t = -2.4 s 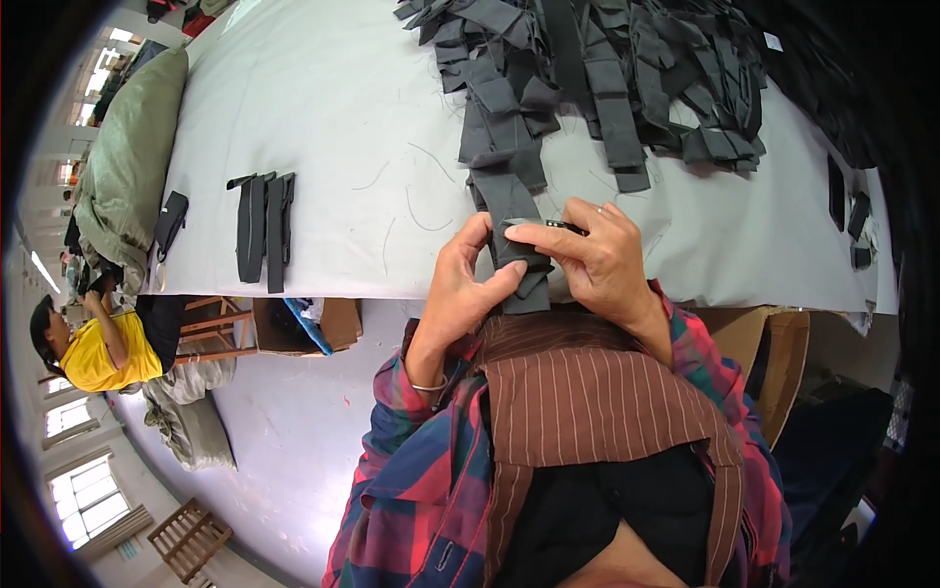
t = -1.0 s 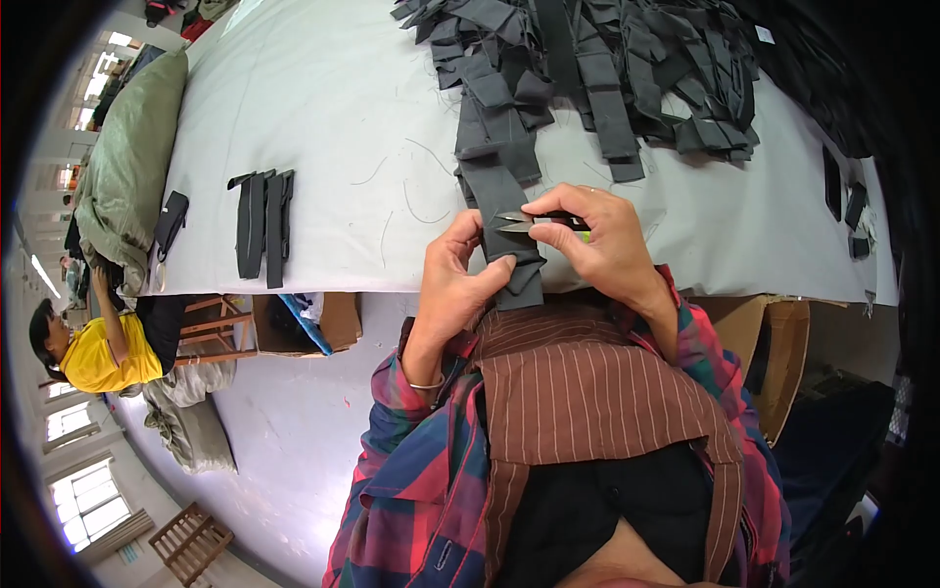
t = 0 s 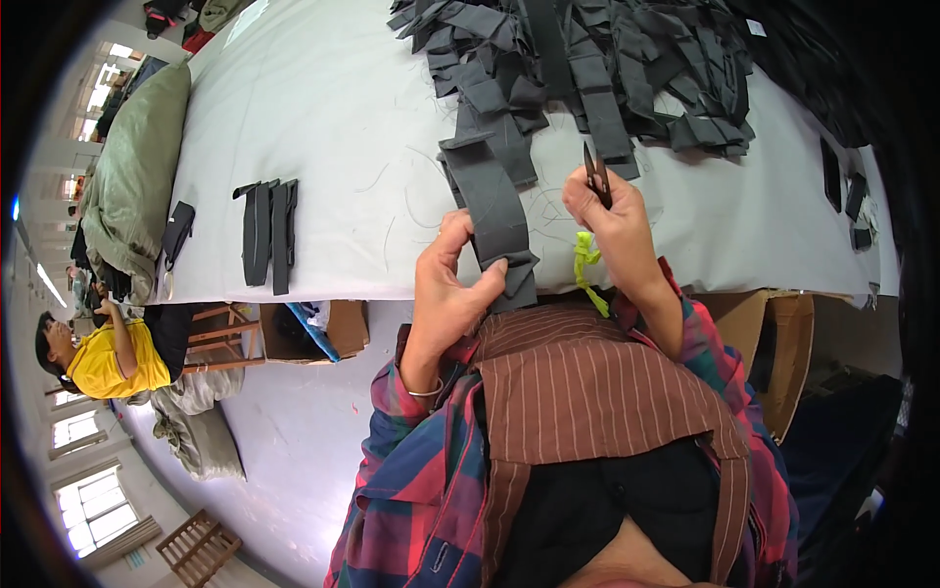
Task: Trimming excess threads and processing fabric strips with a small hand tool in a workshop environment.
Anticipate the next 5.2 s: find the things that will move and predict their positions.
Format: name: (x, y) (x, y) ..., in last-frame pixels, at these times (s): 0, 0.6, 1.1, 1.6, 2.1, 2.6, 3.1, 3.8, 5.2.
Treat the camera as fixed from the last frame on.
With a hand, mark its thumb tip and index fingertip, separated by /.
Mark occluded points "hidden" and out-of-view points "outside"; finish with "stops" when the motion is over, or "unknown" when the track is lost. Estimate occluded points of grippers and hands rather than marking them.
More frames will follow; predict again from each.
black thread snips with neon green ribbon: (598, 179) (576, 181) (570, 202) (597, 205) (568, 234) (559, 232) (561, 231) hidden (486, 193)
dark gray fabric strip: (495, 220) (534, 230) (524, 247) (496, 229) (515, 222) (515, 220) (514, 217) (514, 221) (422, 221)
left hand: (500, 267)/(496, 227) (450, 284)/(461, 275) (504, 234)/(525, 221) (502, 221)/(496, 214) (517, 206)/(508, 197) (520, 209)/(513, 198) (522, 210)/(510, 205) (520, 209)/(510, 200) (436, 242)/(406, 212)
right hand: (561, 189)/(570, 203) (551, 211)/(544, 183) (554, 234)/(541, 212) (590, 225)/(566, 212) (569, 241)/(567, 226) (568, 233)/(562, 228) (567, 236)/(567, 230) (544, 239)/(551, 232) (486, 203)/(480, 178)

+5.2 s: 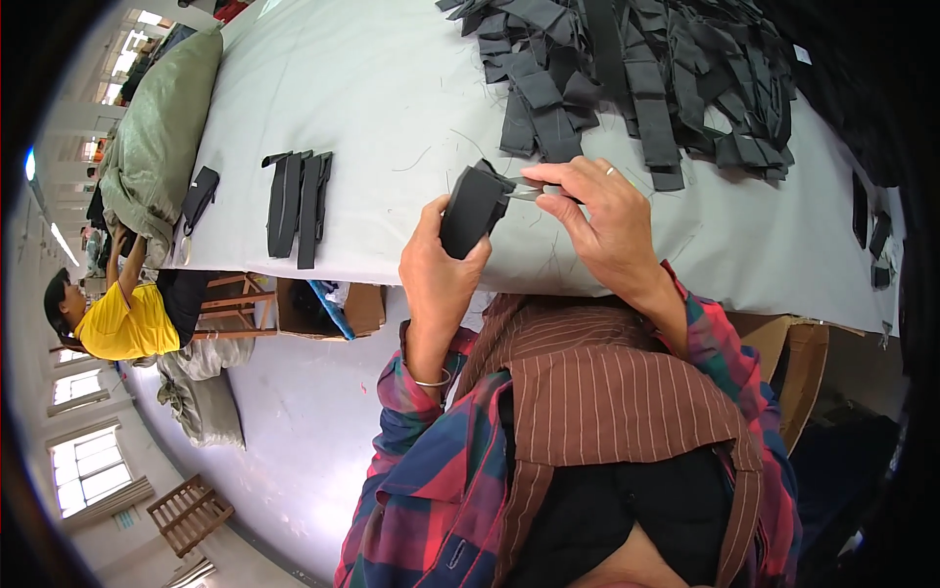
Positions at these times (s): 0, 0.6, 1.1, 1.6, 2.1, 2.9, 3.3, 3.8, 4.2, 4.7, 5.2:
black thread snips with neon green ribbon: (540, 190) (610, 217) (596, 165) (613, 181) (581, 92) (532, 55) (564, 134) (588, 163) (590, 173) (602, 185) (605, 186)
dark gray fabric strip: (473, 210) (295, 199) stops
dark gray fabric strip: (546, 110) (546, 110) (546, 110) (570, 131) (521, 151) (518, 152) (494, 184) (530, 212) (534, 221) (535, 227) (550, 237)
left hand: (479, 232)/(450, 199) (328, 190)/(299, 175) (550, 288)/(572, 250) (542, 148)/(538, 131) (523, 133)/(516, 128) (533, 151)/(493, 133) (455, 155)/(512, 144) (480, 176)/(555, 172) (486, 182)/(560, 175) (486, 187)/(562, 179) (502, 193)/(584, 207)
right hand: (540, 200)/(536, 174) (604, 220)/(596, 212) (562, 184)/(590, 146) (587, 185)/(598, 177) (571, 102)/(568, 76) (533, 58)/(530, 56) (554, 142)/(551, 124) (575, 171)/(580, 145) (583, 179)/(590, 154) (586, 196)/(597, 174) (601, 194)/(606, 178)

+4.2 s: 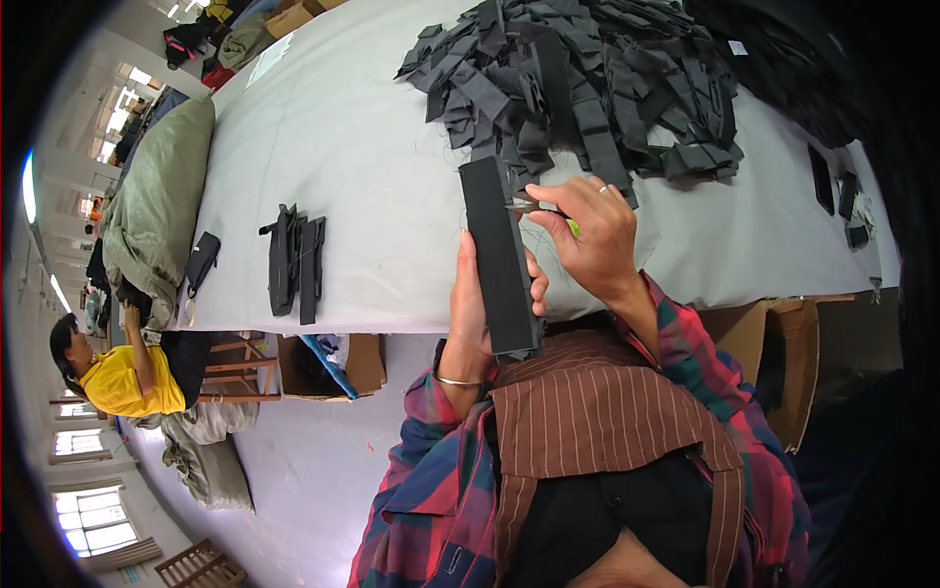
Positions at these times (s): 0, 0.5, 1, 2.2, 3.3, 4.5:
black thread snips with neon green ribbon: (540, 207) (552, 215) (555, 215) (562, 183) (597, 188) (570, 151)
dark gray fabric strip: (499, 257) (501, 263) (514, 269) (529, 276) (524, 295) (563, 243)
left hand: (454, 229)/(518, 214) (454, 234)/(520, 218) (469, 237)/(541, 238) (504, 248)/(541, 264) (500, 265)/(537, 287) (569, 306)/(577, 257)
right hand: (536, 213)/(538, 191) (540, 228)/(546, 206) (553, 224)/(554, 208) (555, 188)/(561, 173) (581, 201)/(580, 181) (551, 161)/(546, 139)

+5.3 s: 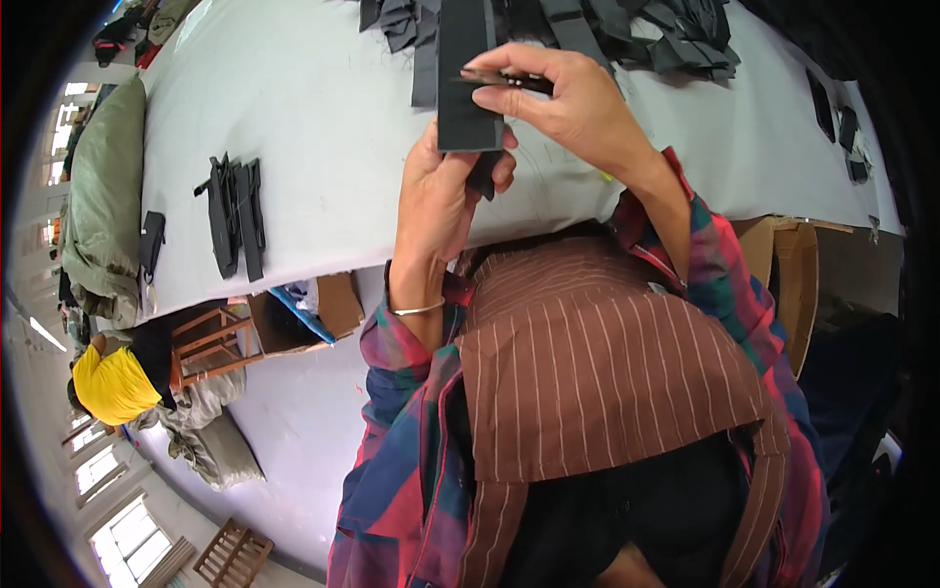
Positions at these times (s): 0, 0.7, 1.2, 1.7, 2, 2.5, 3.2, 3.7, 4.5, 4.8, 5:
black thread snips with neon green ribbon: (508, 81) (541, 139) (570, 88) (520, 145) (507, 144) (551, 110) (509, 172) (534, 106) (557, 127) (538, 164) (540, 166)
dark gray fabric strip: (468, 81) (444, 104) (452, 114) (464, 115) (483, 115) (474, 117) (453, 118) (495, 168) (492, 173) (502, 177) (502, 179)
left hand: (476, 123)/(493, 116) (454, 148)/(468, 135) (450, 149)/(477, 146) (464, 153)/(485, 146) (484, 160)/(501, 149) (487, 168)/(497, 159) (478, 176)/(473, 151) (489, 205)/(503, 169) (487, 183)/(484, 185) (494, 179)/(489, 174) (495, 184)/(493, 178)
right hand: (483, 103)/(476, 70) (516, 158)/(504, 131) (558, 96)/(546, 70) (509, 151)/(507, 141) (505, 148)/(506, 132) (527, 121)/(528, 109) (502, 195)/(491, 168) (506, 112)/(514, 118) (543, 127)/(541, 103) (538, 171)/(533, 155) (540, 172)/(539, 158)

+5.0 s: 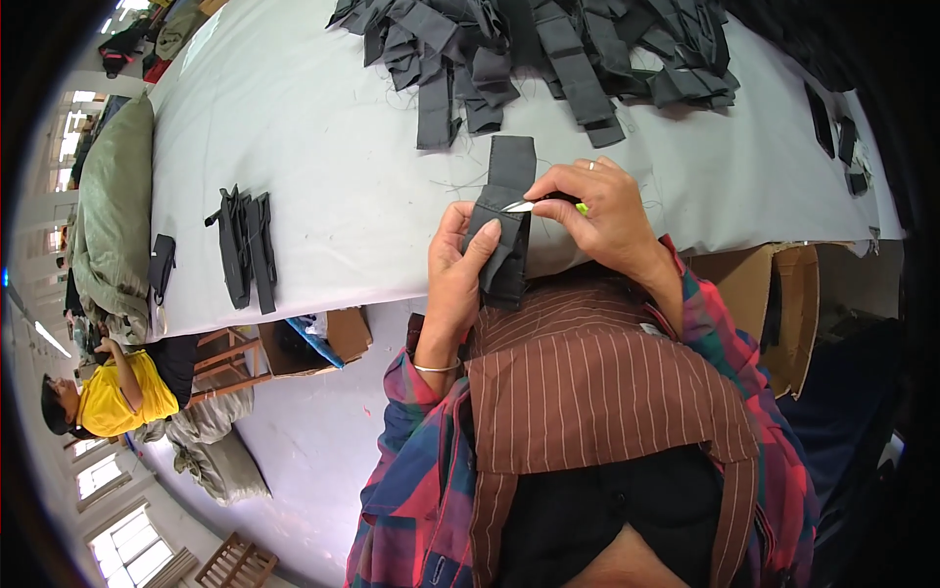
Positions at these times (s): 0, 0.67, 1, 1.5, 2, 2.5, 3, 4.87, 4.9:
black thread snips with neon green ribbon: (540, 204) (531, 207) (531, 208) (533, 207) (529, 199) (521, 211) (565, 181) (537, 194) (537, 194)
dark gray fabric strip: (504, 218) (507, 217) (508, 218) (509, 218) (481, 197) (470, 189) (475, 192) (491, 185) (490, 185)
left hand: (497, 222)/(495, 216) (506, 238)/(495, 232) (506, 240)/(498, 236) (506, 238)/(499, 232) (492, 238)/(475, 235) (485, 226)/(471, 235) (482, 222)/(473, 229) (503, 230)/(490, 234) (503, 229)/(490, 233)
right hand: (540, 211)/(540, 196) (532, 212)/(533, 197) (532, 214)/(534, 201) (532, 214)/(533, 200) (527, 205)/(535, 192) (521, 220)/(524, 204) (563, 183)/(556, 176) (539, 203)/(535, 189) (539, 202)/(535, 188)

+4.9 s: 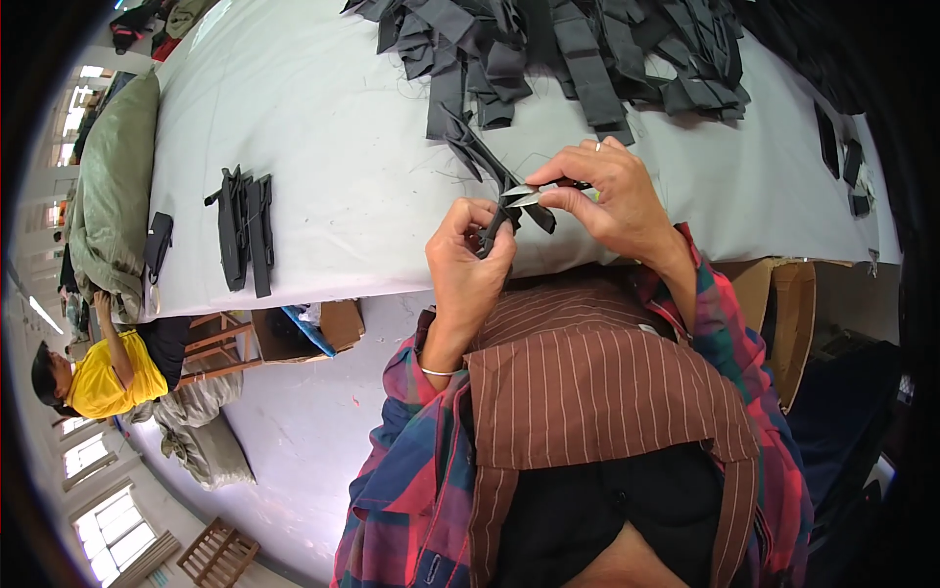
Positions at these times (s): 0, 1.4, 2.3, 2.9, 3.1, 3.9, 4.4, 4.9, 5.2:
black thread snips with neon green ribbon: (543, 191) (539, 213) (578, 215) (566, 231) (556, 238) (575, 172) (549, 172) (531, 177) (581, 151)
dark gray fabric strip: (496, 179) (483, 182) (483, 183) (474, 179) (478, 175) (520, 249) (520, 246) (517, 248) (503, 245)
left hand: (507, 225)/(494, 228) (489, 211)/(501, 203) (501, 220)/(497, 189) (502, 219)/(497, 189) (510, 220)/(505, 189) (508, 192)/(532, 176) (504, 184)/(530, 175) (503, 185)/(529, 179) (485, 185)/(506, 174)
right hand: (545, 199)/(542, 185) (518, 227)/(518, 217) (566, 225)/(568, 211) (564, 239)/(569, 226) (553, 245)/(561, 232) (558, 180)/(561, 166) (550, 178)/(547, 160) (546, 181)/(538, 161) (579, 158)/(575, 137)

